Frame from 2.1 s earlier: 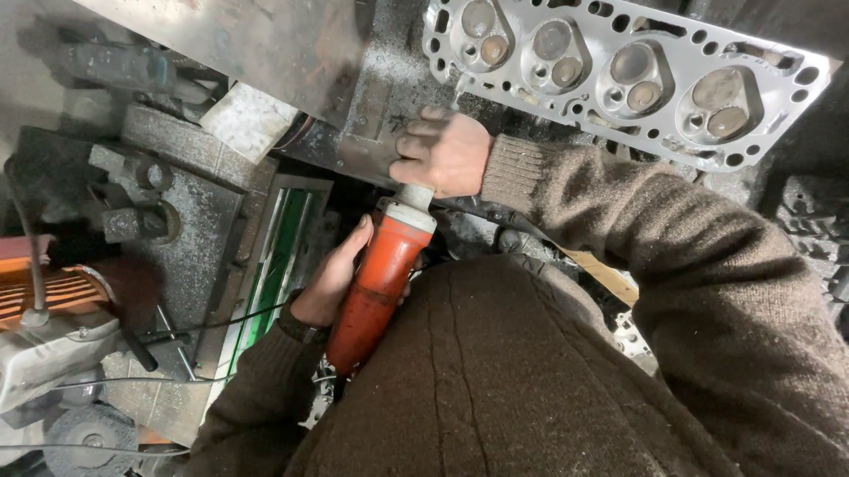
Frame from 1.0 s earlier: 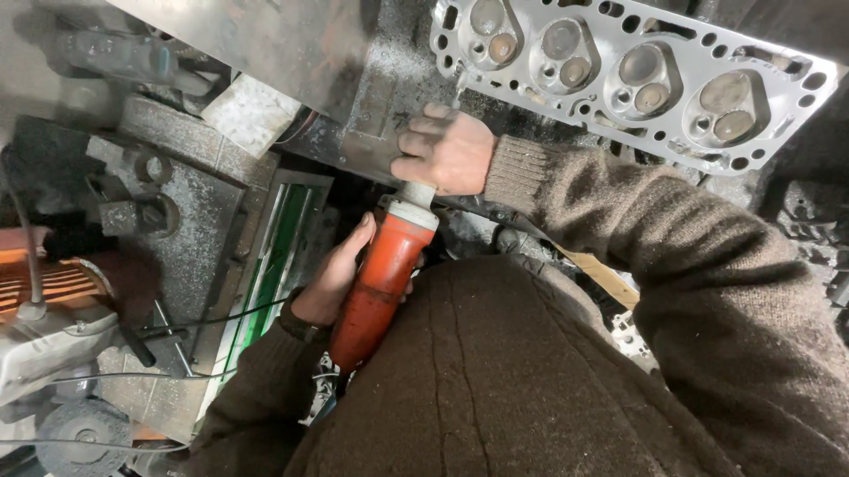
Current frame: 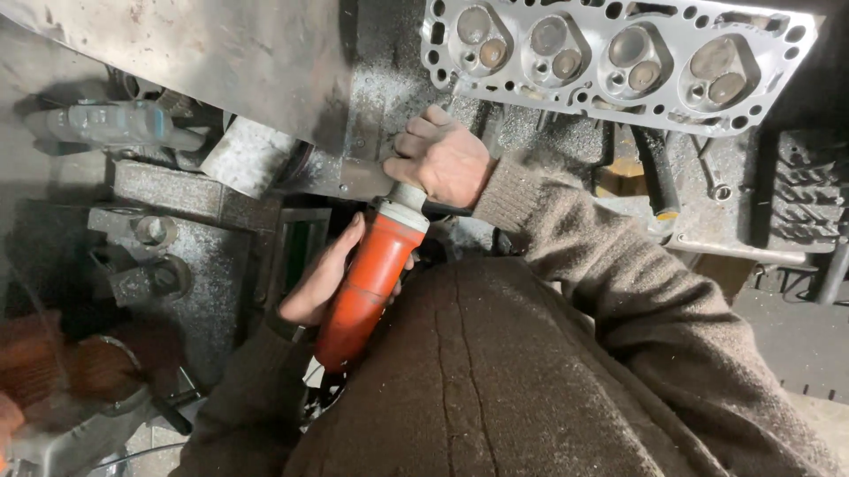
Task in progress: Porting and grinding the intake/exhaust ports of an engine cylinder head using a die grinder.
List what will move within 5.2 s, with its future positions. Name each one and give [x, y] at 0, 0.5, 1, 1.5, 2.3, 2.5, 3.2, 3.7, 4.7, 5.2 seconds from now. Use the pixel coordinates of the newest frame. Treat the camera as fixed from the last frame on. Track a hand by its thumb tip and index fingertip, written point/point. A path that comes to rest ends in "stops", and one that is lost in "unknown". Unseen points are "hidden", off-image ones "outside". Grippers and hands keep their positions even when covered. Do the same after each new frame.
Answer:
left hand: [357, 215]/[401, 243] [365, 217]/[405, 243] [373, 210]/[408, 250] [372, 211]/[402, 242] [359, 203]/[389, 235] [358, 202]/[390, 237] [356, 203]/[384, 236] [363, 206]/[391, 243] [358, 200]/[394, 251] [359, 200]/[395, 252]
right hand: [391, 176]/[399, 166] [395, 169]/[406, 164] [397, 176]/[408, 166] [399, 179]/[405, 159] [394, 153]/[408, 153] [394, 158]/[407, 157] [394, 149]/[404, 153] [395, 157]/[406, 155] [401, 152]/[413, 156] [400, 152]/[411, 157]

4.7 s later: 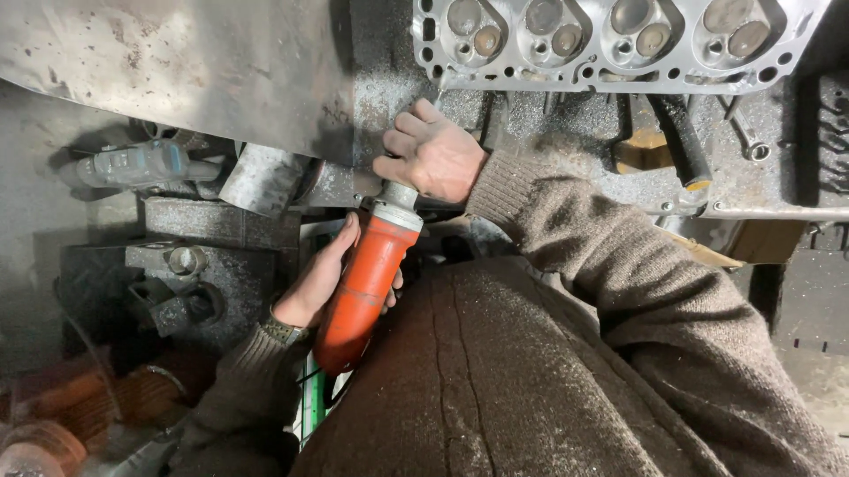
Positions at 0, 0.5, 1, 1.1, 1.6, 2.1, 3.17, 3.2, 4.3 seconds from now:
orange die grinder: [378, 254] [378, 255] [378, 255] [377, 257] [378, 255] [378, 252] [371, 250] [371, 248] [371, 228]
left hand: [348, 213]/[392, 258] [348, 213]/[392, 258] [349, 215]/[392, 261] [348, 215]/[393, 262] [348, 213]/[393, 256] [348, 206]/[393, 255] [350, 208]/[391, 259] [350, 207]/[391, 259] [340, 184]/[388, 233]
right hand: [377, 161]/[393, 163] [378, 161]/[391, 164] [372, 161]/[388, 164] [373, 162]/[389, 165] [375, 157]/[390, 161] [374, 156]/[391, 160] [383, 155]/[399, 159] [384, 156]/[400, 158] [365, 145]/[379, 131]

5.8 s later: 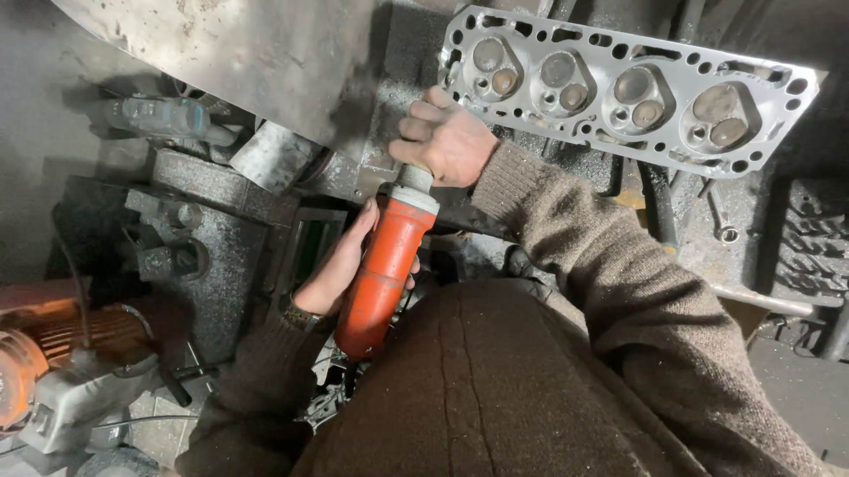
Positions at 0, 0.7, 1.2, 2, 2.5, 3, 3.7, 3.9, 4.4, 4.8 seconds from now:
orange die grinder: [395, 240] [392, 235] [392, 237] [405, 218] [416, 219] [422, 225] [446, 248] [466, 256] [516, 266] [527, 277]
left hand: [366, 202]/[414, 239] [365, 194]/[412, 233] [372, 189]/[404, 243] [382, 169]/[428, 218] [401, 169]/[438, 225] [403, 177]/[446, 227] [427, 192]/[449, 258] [453, 200]/[469, 267] [504, 210]/[514, 276] [510, 222]/[517, 279]
right hand: [411, 168]/[407, 150] [416, 159]/[409, 143] [402, 151]/[411, 146] [434, 139]/[436, 121] [451, 145]/[458, 124] [459, 146]/[459, 128] [467, 153]/[483, 148] [499, 171]/[511, 161] [559, 183]/[561, 165] [566, 190]/[575, 179]

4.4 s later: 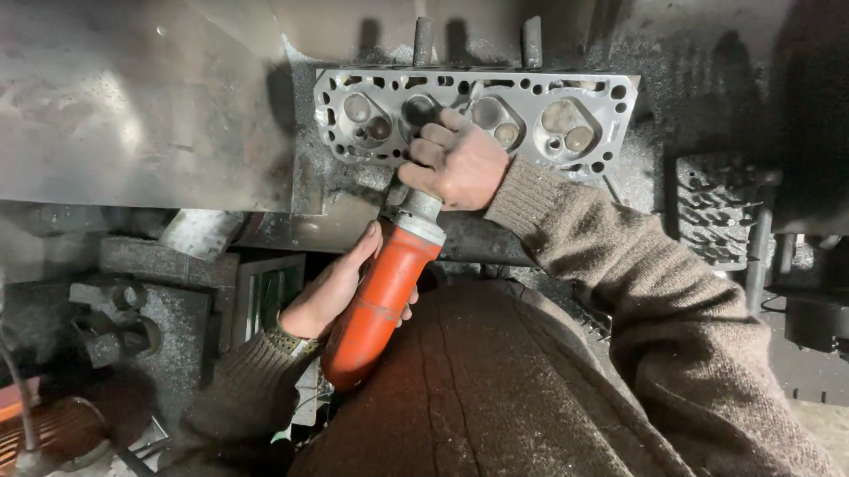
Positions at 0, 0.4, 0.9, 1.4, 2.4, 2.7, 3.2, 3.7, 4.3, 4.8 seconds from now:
orange die grinder: [397, 269] [411, 277] [418, 279] [425, 277] [442, 276] [445, 273] [453, 260] [452, 266] [456, 263] [424, 212]
left hand: [375, 219]/[405, 278] [386, 229]/[409, 281] [394, 239]/[401, 280] [400, 236]/[410, 279] [419, 235]/[421, 272] [423, 230]/[421, 270] [443, 219]/[432, 265] [430, 227]/[428, 267] [436, 227]/[438, 265] [420, 170]/[425, 212]
right hand: [407, 184]/[416, 168] [416, 190]/[433, 178] [423, 191]/[439, 184] [432, 185]/[448, 183] [455, 180]/[472, 180] [464, 173]/[482, 176] [478, 164]/[496, 169] [474, 168]/[488, 172] [464, 166]/[478, 169] [469, 115]/[483, 125]

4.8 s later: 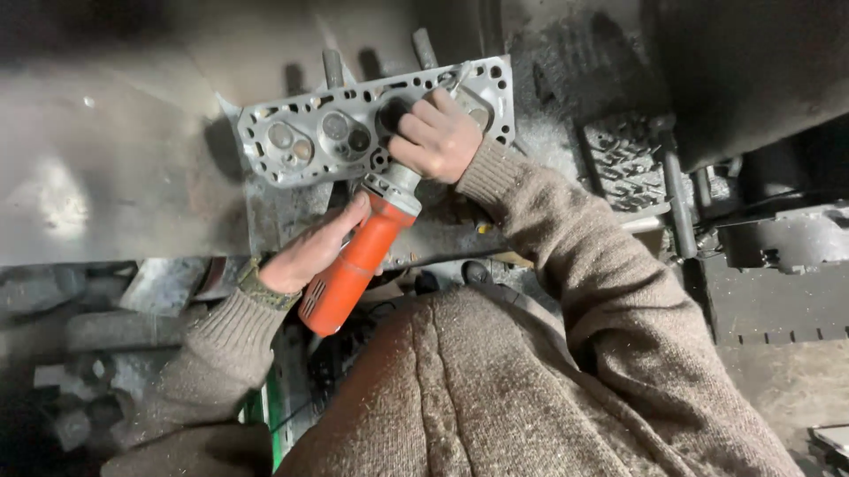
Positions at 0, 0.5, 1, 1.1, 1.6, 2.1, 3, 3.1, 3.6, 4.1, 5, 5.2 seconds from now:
orange die grinder: [375, 233] [384, 227] [399, 239] [399, 241] [410, 244] [432, 266] [451, 282] [453, 281] [452, 315] [416, 356] [415, 347] [430, 328]
left hand: [361, 194]/[379, 232] [369, 189]/[398, 219] [378, 207]/[391, 240] [379, 205]/[392, 240] [389, 213]/[412, 243] [410, 234]/[425, 269] [427, 248]/[443, 287] [426, 248]/[442, 285] [439, 295]/[458, 312] [388, 331]/[421, 340] [408, 326]/[430, 334] [409, 305]/[435, 334]
right hand: [395, 132]/[409, 139] [404, 128]/[416, 136] [406, 146]/[419, 148] [409, 144]/[423, 149] [412, 150]/[426, 154] [444, 178]/[454, 180] [445, 192]/[460, 192] [444, 192]/[459, 190] [440, 220]/[460, 219] [404, 279]/[423, 273] [415, 269]/[434, 265] [424, 254]/[442, 247]

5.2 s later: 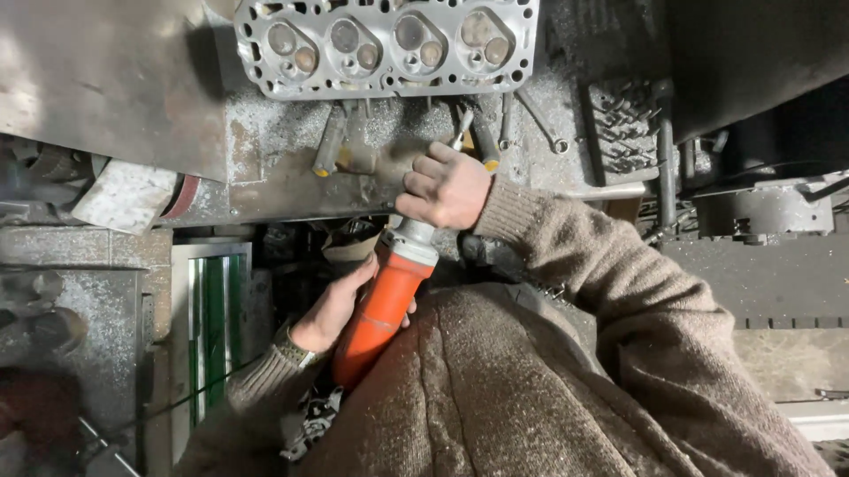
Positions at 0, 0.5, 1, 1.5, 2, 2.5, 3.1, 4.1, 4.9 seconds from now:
orange die grinder: [394, 284] [396, 251] [398, 237] [401, 229] [404, 229] [407, 230] [410, 225] [416, 223] [416, 238]
left hand: [375, 258]/[398, 291] [375, 217]/[395, 260] [379, 202]/[401, 246] [391, 195]/[399, 238] [398, 190]/[396, 236] [397, 194]/[395, 242] [402, 188]/[395, 230] [409, 189]/[397, 232] [397, 201]/[410, 246]
right hand: [398, 206]/[417, 201] [410, 168]/[426, 170] [417, 153]/[431, 160] [423, 144]/[440, 154] [430, 138]/[443, 149] [436, 135]/[446, 151] [439, 143]/[448, 144] [444, 138]/[453, 143] [436, 141]/[448, 153]

